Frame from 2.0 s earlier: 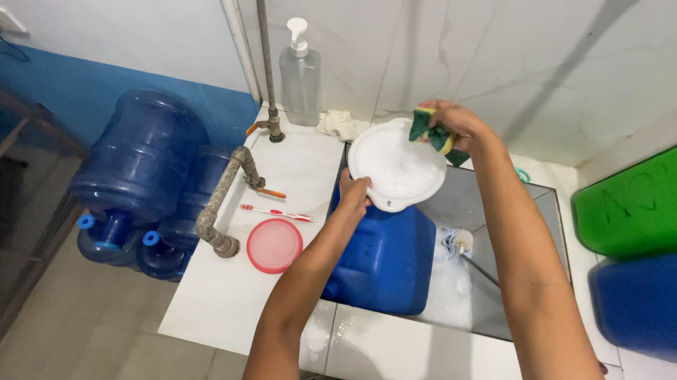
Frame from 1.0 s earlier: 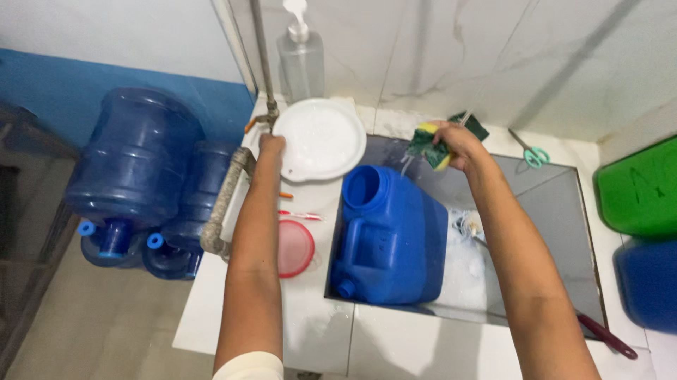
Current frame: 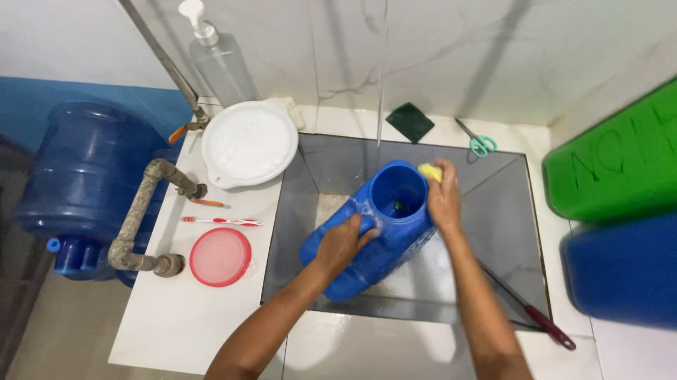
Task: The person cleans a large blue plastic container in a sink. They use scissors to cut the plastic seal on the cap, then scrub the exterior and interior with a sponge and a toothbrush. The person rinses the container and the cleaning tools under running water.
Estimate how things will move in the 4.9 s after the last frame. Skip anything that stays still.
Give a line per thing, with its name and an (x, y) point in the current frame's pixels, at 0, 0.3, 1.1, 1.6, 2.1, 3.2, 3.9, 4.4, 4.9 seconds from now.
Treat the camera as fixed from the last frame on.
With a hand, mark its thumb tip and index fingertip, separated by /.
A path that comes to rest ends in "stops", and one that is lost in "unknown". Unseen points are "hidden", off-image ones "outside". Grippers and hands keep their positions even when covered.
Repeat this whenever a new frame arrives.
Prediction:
blue plastic jerrycan: (370, 232) (394, 231) (433, 220) (408, 221) (387, 227) (351, 235) (347, 231) (353, 231) (379, 231)
yellow and green sponge: (429, 172) (439, 209) (484, 236) (416, 228) (396, 210) (403, 239) (325, 206) (394, 191) (414, 176)
orange valve handle: (178, 134) (178, 134) (167, 153) (181, 142) stops
left hand: (372, 234)/(357, 227) (398, 227)/(383, 221) (195, 150)/(166, 147) (416, 199)/(406, 178) (373, 195)/(358, 183) (304, 207)/(299, 211) (296, 208)/(292, 210) (333, 196)/(325, 201) (376, 200)/(366, 198)
right hand: (432, 177)/(439, 163) (441, 225)/(423, 200) (479, 247)/(486, 222) (417, 232)/(426, 223) (395, 225)/(395, 210) (392, 238)/(397, 227) (327, 233)/(325, 211) (370, 206)/(380, 191) (405, 187)/(409, 182)

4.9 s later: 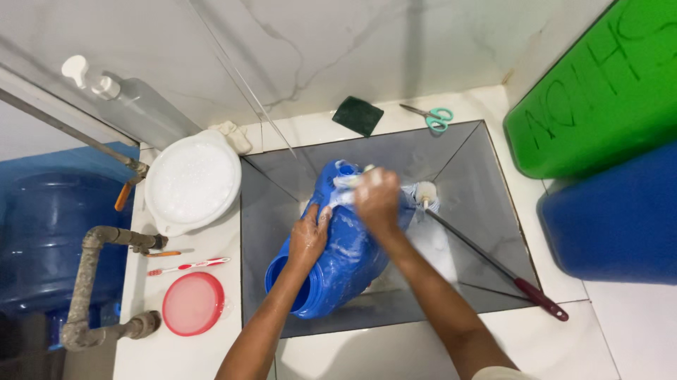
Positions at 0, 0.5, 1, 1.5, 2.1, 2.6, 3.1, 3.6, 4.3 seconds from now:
blue plastic jerrycan: (338, 243) (341, 238) (343, 232) (341, 210) (361, 220) (363, 222) (362, 230) (343, 239) (327, 248)
yellow and green sponge: (362, 177) (368, 178) (366, 200) (376, 177) (363, 245) (400, 200) (367, 196) (371, 179) (338, 254)
left hand: (329, 211)/(321, 210) (339, 222)/(333, 221) (319, 227)/(316, 230) (308, 183)/(309, 190) (365, 214)/(361, 212) (355, 215)/(340, 187) (339, 224)/(313, 194) (302, 237)/(283, 209) (276, 252)/(264, 237)
right hand: (355, 191)/(359, 184) (376, 179)/(366, 175) (387, 212)/(377, 201) (390, 195)/(391, 180) (380, 234)/(385, 232) (399, 215)/(399, 197) (355, 211)/(352, 199) (371, 192)/(377, 179) (341, 273)/(346, 252)

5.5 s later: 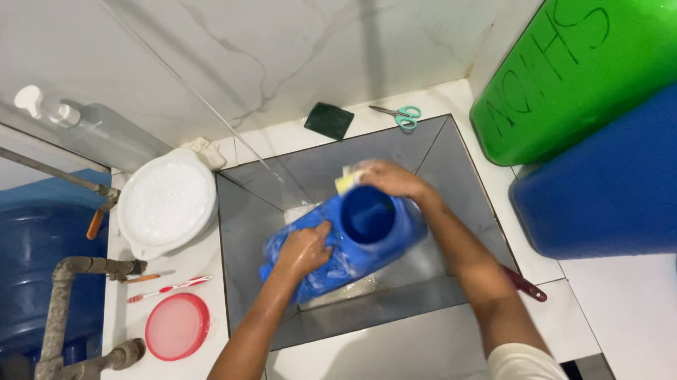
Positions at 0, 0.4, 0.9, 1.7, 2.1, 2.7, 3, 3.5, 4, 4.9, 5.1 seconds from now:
blue plastic jerrycan: (344, 237) (327, 241) (333, 247) (342, 246) (348, 234) (328, 242) (328, 252) (318, 255) (311, 262) (315, 249) (315, 243)
yellow and green sponge: (348, 182) (383, 188) (382, 201) (374, 195) (379, 199) (351, 163) (339, 166) (312, 179) (289, 221) (280, 234) (277, 238)
left hand: (332, 247)/(325, 233) (294, 259)/(285, 241) (278, 259)/(271, 251) (317, 266)/(309, 246) (336, 238)/(337, 192) (306, 216)/(288, 189) (308, 217)/(290, 194) (313, 240)/(299, 224) (247, 240)/(237, 234) (276, 226)/(260, 217) (269, 216)/(247, 203)
right hand: (359, 178)/(350, 174) (389, 192)/(385, 182) (380, 198)/(374, 189) (378, 179)/(375, 173) (380, 203)/(374, 199) (344, 163)/(346, 153) (331, 167)/(335, 161) (323, 193)/(323, 187) (293, 248)/(295, 235) (287, 256)/(283, 251) (302, 247)/(294, 240)

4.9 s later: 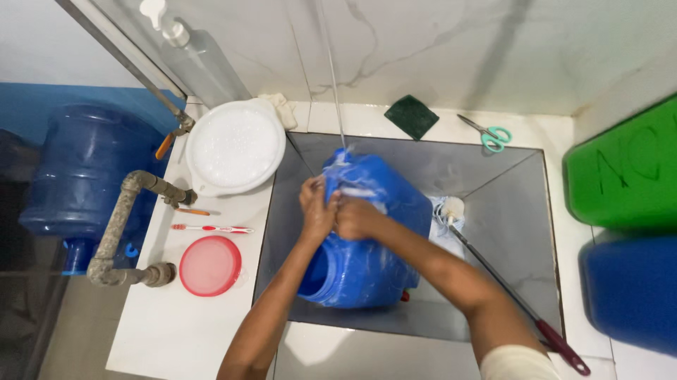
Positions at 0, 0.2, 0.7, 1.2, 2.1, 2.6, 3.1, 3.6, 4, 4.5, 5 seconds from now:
blue plastic jerrycan: (365, 232) (367, 227) (379, 228) (357, 225) (381, 247) (364, 235) (339, 225) (352, 234) (348, 245) (349, 258) (309, 245)
yellow and green sponge: (346, 208) (347, 210) (394, 148) (378, 145) (446, 214) (274, 164) (248, 146) stops
red and white toothbrush: (212, 228) (212, 228) (212, 228) (212, 228) (212, 228) (212, 228) (212, 228) (212, 228) (212, 228) (312, 185) (464, 242)
left hand: (334, 198)/(321, 183) (330, 185)/(313, 167) (357, 210)/(338, 205) (331, 217)/(321, 209) (327, 264)/(322, 250) (318, 234)/(315, 225) (313, 212)/(303, 206) (337, 192)/(326, 178) (331, 242)/(328, 228) (332, 257)/(327, 243) (193, 228)/(179, 237)
right hand: (338, 230)/(334, 224) (357, 227)/(350, 217) (408, 148)/(405, 144) (370, 164)/(373, 156) (446, 216)/(444, 212) (290, 171)/(281, 159) (324, 137)/(324, 145) (330, 110)/(335, 122) (238, 226)/(238, 218) (342, 205)/(339, 190) (490, 266)/(474, 239)

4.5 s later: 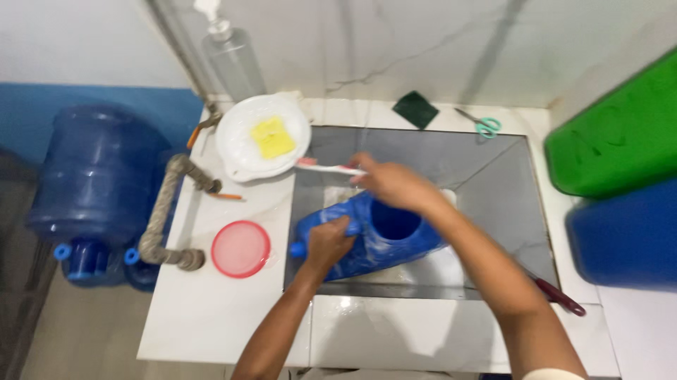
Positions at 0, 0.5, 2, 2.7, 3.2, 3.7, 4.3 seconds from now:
blue plastic jerrycan: (370, 234) (337, 222) (277, 225) (333, 263) (337, 261) (321, 250) (292, 236)
red and white toothbrush: (336, 168) (468, 209) (460, 184) (465, 231) (470, 232) (473, 228) (449, 209)
left hand: (354, 235)/(349, 223) (239, 203)/(224, 213) (175, 226)/(170, 235) (235, 244)/(215, 250) (242, 249)/(218, 254) (219, 238)/(200, 252) (179, 234)/(171, 250)
right hand: (366, 184)/(361, 171) (496, 228)/(482, 206) (488, 199)/(471, 178) (500, 242)/(477, 223) (504, 246)/(476, 231) (509, 240)/(482, 224) (469, 221)/(464, 205)

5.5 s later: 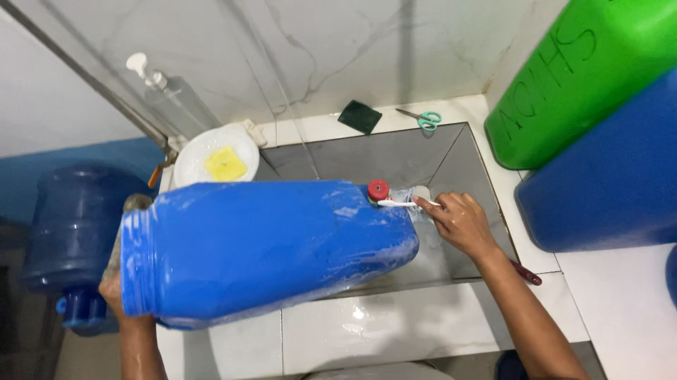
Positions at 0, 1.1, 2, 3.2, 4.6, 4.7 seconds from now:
blue plastic jerrycan: (270, 250) (297, 286) (322, 280) (253, 275) (338, 200) (335, 205)
red and white toothbrush: (407, 204) (415, 217) (425, 200) (417, 204) (348, 97) (348, 97)
left hand: (146, 257)/(145, 261) (235, 301)/(209, 310) (267, 325)/(257, 339) (174, 277)/(167, 278) (311, 199)/(298, 196) (309, 194)/(295, 193)
right hand: (433, 212)/(411, 196) (443, 225)/(421, 211) (447, 214)/(428, 203) (429, 211)/(417, 205) (283, 114)/(285, 123) (287, 128)/(289, 127)

